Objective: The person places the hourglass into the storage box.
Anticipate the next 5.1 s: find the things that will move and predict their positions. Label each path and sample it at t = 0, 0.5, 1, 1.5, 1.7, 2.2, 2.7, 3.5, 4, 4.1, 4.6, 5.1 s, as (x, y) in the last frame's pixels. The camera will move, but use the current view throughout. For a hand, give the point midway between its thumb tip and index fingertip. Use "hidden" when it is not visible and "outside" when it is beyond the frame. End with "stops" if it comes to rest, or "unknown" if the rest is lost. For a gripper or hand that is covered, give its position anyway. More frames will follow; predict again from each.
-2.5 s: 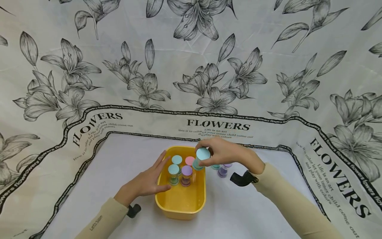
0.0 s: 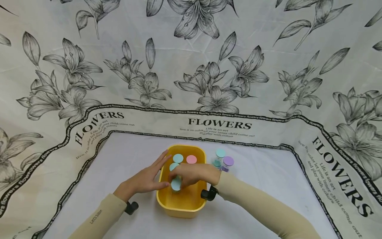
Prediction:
teal hourglass: (218, 158) (218, 158) (218, 158) (218, 158) (218, 158) (218, 158) (219, 159) (220, 159) (222, 152) (221, 150) (218, 145) (208, 154)
right hand: (181, 186) (182, 184) (187, 168) (218, 144) (221, 144) (222, 150) (221, 153) (222, 153) (222, 148) (221, 146) (216, 141) (206, 152)

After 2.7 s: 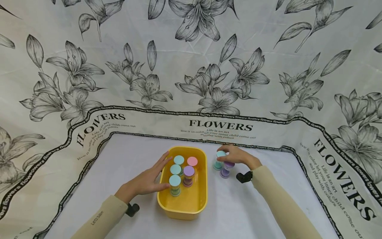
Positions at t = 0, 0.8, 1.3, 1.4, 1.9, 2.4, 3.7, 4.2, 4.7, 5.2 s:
teal hourglass: (219, 160) (220, 160) (221, 153) (220, 151) (216, 145) (207, 154) (188, 187) stops
right hand: (222, 154) (222, 154) (223, 149) (222, 147) (217, 142) (207, 153) (191, 188) (191, 189) (191, 187) (190, 186)

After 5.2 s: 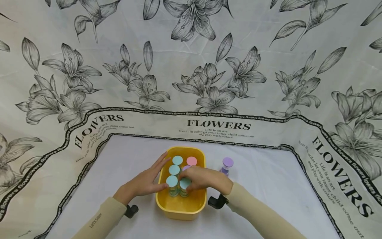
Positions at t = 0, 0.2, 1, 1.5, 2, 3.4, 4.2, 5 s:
purple hourglass: (226, 167) (226, 167) (226, 167) (226, 167) (226, 167) (224, 168) (219, 168) (214, 160)
right hand: (189, 186) (188, 183) (213, 158) (231, 155) (234, 159) (229, 162) (224, 165) (220, 160)

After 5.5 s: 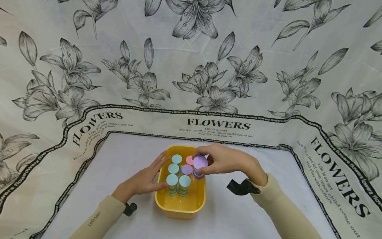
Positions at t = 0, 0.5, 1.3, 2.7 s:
purple hourglass: (199, 167) (185, 183) (179, 197) (177, 196)
right hand: (202, 167) (189, 185) (184, 199) (183, 190)

